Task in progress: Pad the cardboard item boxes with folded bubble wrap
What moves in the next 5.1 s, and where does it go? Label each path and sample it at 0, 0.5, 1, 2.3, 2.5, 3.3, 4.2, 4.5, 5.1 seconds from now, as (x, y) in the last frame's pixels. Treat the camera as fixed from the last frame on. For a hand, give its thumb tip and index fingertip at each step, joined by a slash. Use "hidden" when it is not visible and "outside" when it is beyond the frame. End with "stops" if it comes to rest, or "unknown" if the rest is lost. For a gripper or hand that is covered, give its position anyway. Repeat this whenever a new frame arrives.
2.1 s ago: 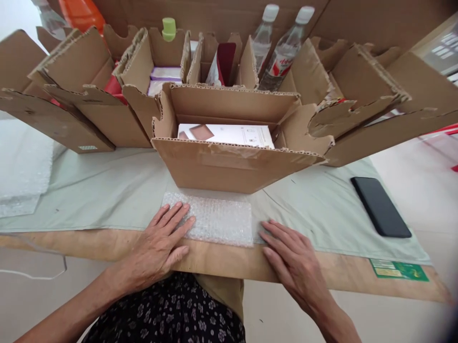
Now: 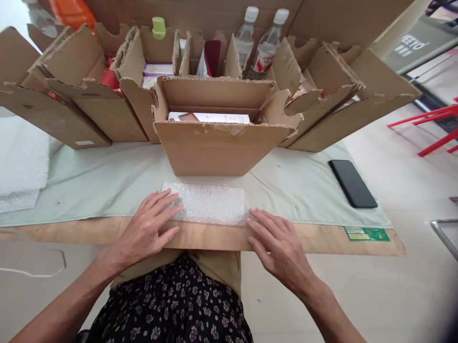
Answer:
bubble wrap sheet: (205, 204) (203, 224) (197, 262) (212, 211) (211, 210) (210, 204) (210, 232) (216, 236) hidden
left hand: (174, 222)/(183, 206) (171, 214)/(187, 212) (193, 218)/(201, 218) (191, 224)/(198, 201) (193, 228)/(198, 205) (193, 214)/(194, 199) (209, 248)/(212, 218) (203, 247)/(216, 246) (208, 194)/(213, 188)
right hand: (254, 232)/(245, 222) (217, 257)/(216, 233) (225, 275)/(208, 272) (225, 245)/(219, 234) (215, 240)/(208, 233) (216, 223)/(212, 217) (218, 230)/(216, 220) (225, 250)/(223, 211) unknown

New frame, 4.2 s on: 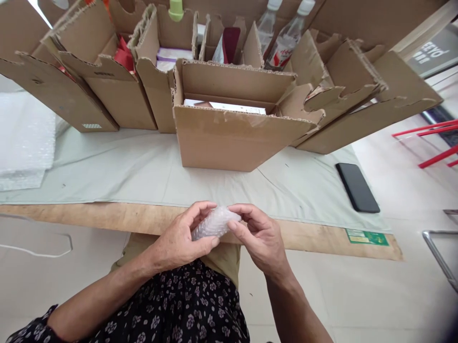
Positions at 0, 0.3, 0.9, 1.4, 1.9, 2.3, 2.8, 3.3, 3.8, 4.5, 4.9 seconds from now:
cardboard box holding a white carton: (235, 118) (235, 118) (235, 118) (235, 118) (235, 118) (235, 118) (209, 157) (247, 189) (256, 190) (306, 149) (296, 142)
bubble wrap sheet: (215, 223) (221, 228) hidden hidden hidden hidden (280, 208) (280, 208) (280, 208) hidden hidden
left hand: (216, 238)/(219, 209) (210, 237)/(223, 236) (218, 185)/(222, 180) (215, 189)/(220, 187) (215, 190)/(222, 189) (184, 163)/(172, 137) (179, 197)/(165, 166) (193, 201)/(188, 176) (197, 199)/(189, 175) (239, 165)/(236, 135) (245, 172)/(247, 139)
right hand: (227, 221)/(225, 211) (235, 240)/(234, 202) unknown

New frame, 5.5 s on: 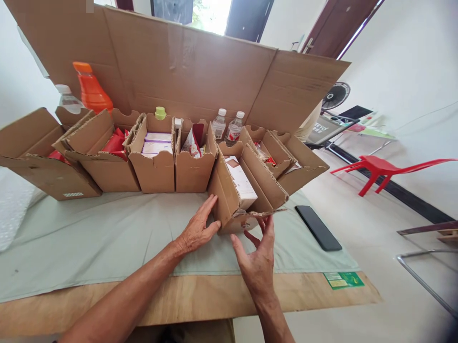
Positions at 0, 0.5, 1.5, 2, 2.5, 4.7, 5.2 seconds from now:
cardboard box holding a white carton: (242, 186) (235, 171) (227, 141) stops
cardboard box holding red-and-white snack bags: (195, 155) (195, 155) (193, 153) (233, 233) (243, 237) (201, 193) (201, 193)
left hand: (218, 222)/(217, 196) (204, 212)/(204, 197) (201, 210)/(206, 202) (166, 225)/(157, 204) (190, 265)/(180, 230) outside outside
right hand: (235, 233)/(272, 213) (220, 216)/(219, 197) (205, 165)/(202, 152) (289, 257)/(287, 249) (263, 272)/(265, 264) (224, 232)/(225, 222) (169, 296)/(170, 266)

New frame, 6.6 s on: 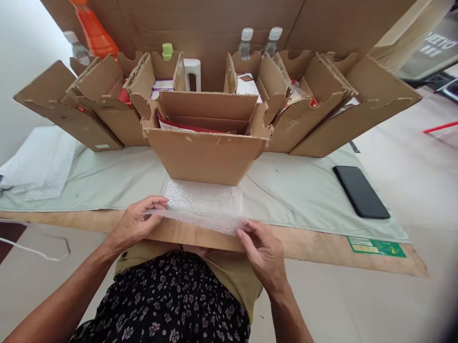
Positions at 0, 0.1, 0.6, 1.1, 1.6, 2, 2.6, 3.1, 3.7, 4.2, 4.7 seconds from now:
bubble wrap sheet: (203, 207) (201, 204) (201, 201) (192, 222) (188, 231) (185, 255) (194, 212) (195, 214) (200, 214) (203, 207) (201, 215)
left hand: (164, 212)/(166, 204) (165, 207)/(165, 194) (170, 201)/(168, 185) (157, 216)/(167, 204) (144, 229)/(145, 210) (173, 222)/(182, 217) (176, 252)/(184, 242) (171, 235)/(177, 230) (180, 237)/(186, 239) (191, 210)/(195, 204) (188, 210)/(193, 204)
right hand: (240, 230)/(237, 222) (240, 220)/(242, 209) (233, 218)/(228, 208) (214, 269)/(213, 244) (222, 259)/(205, 250) (193, 301)/(180, 298) (190, 245)/(182, 236) (204, 233)/(205, 219) (206, 239)/(198, 231) (206, 232)/(202, 223) (210, 219)/(213, 206)

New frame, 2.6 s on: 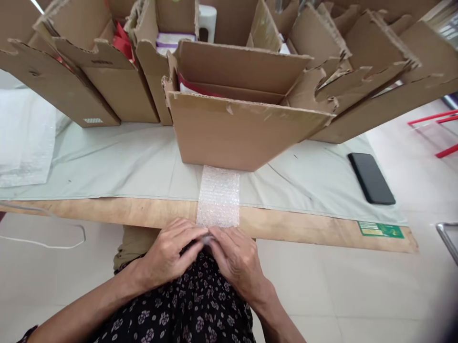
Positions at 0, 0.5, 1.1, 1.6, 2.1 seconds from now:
bubble wrap sheet: (218, 202) (219, 204) (223, 203) (225, 195) (225, 205)
left hand: (201, 245)/(212, 235) (195, 228)/(205, 223) (203, 228)/(210, 230) (212, 199)/(215, 192) (209, 199)/(214, 192)
right hand: (216, 237)/(207, 228) (228, 224)/(228, 209) (232, 229)/(224, 222) (230, 222)/(225, 212) (236, 209)/(238, 194)

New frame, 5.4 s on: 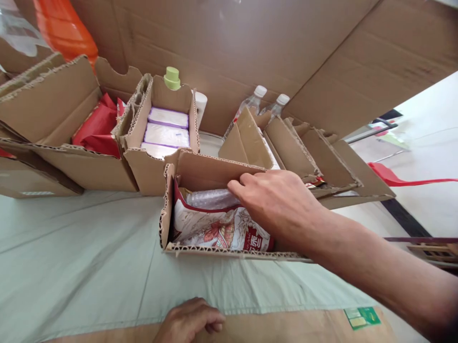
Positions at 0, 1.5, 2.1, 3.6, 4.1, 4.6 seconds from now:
cardboard box holding red-and-white snack bags: (225, 210) (231, 219) (224, 289) (252, 225) (224, 186) (225, 166)
left hand: outside/(225, 328) (194, 263)/(175, 217) (154, 337)/(144, 268) (211, 242)/(203, 200) (202, 228)/(195, 188) (189, 216)/(191, 210)
right hand: (250, 195)/(244, 199) (254, 266)/(251, 241) outside/(257, 311) (236, 293)/(288, 273) (221, 248)/(252, 221) (219, 232)/(224, 202)

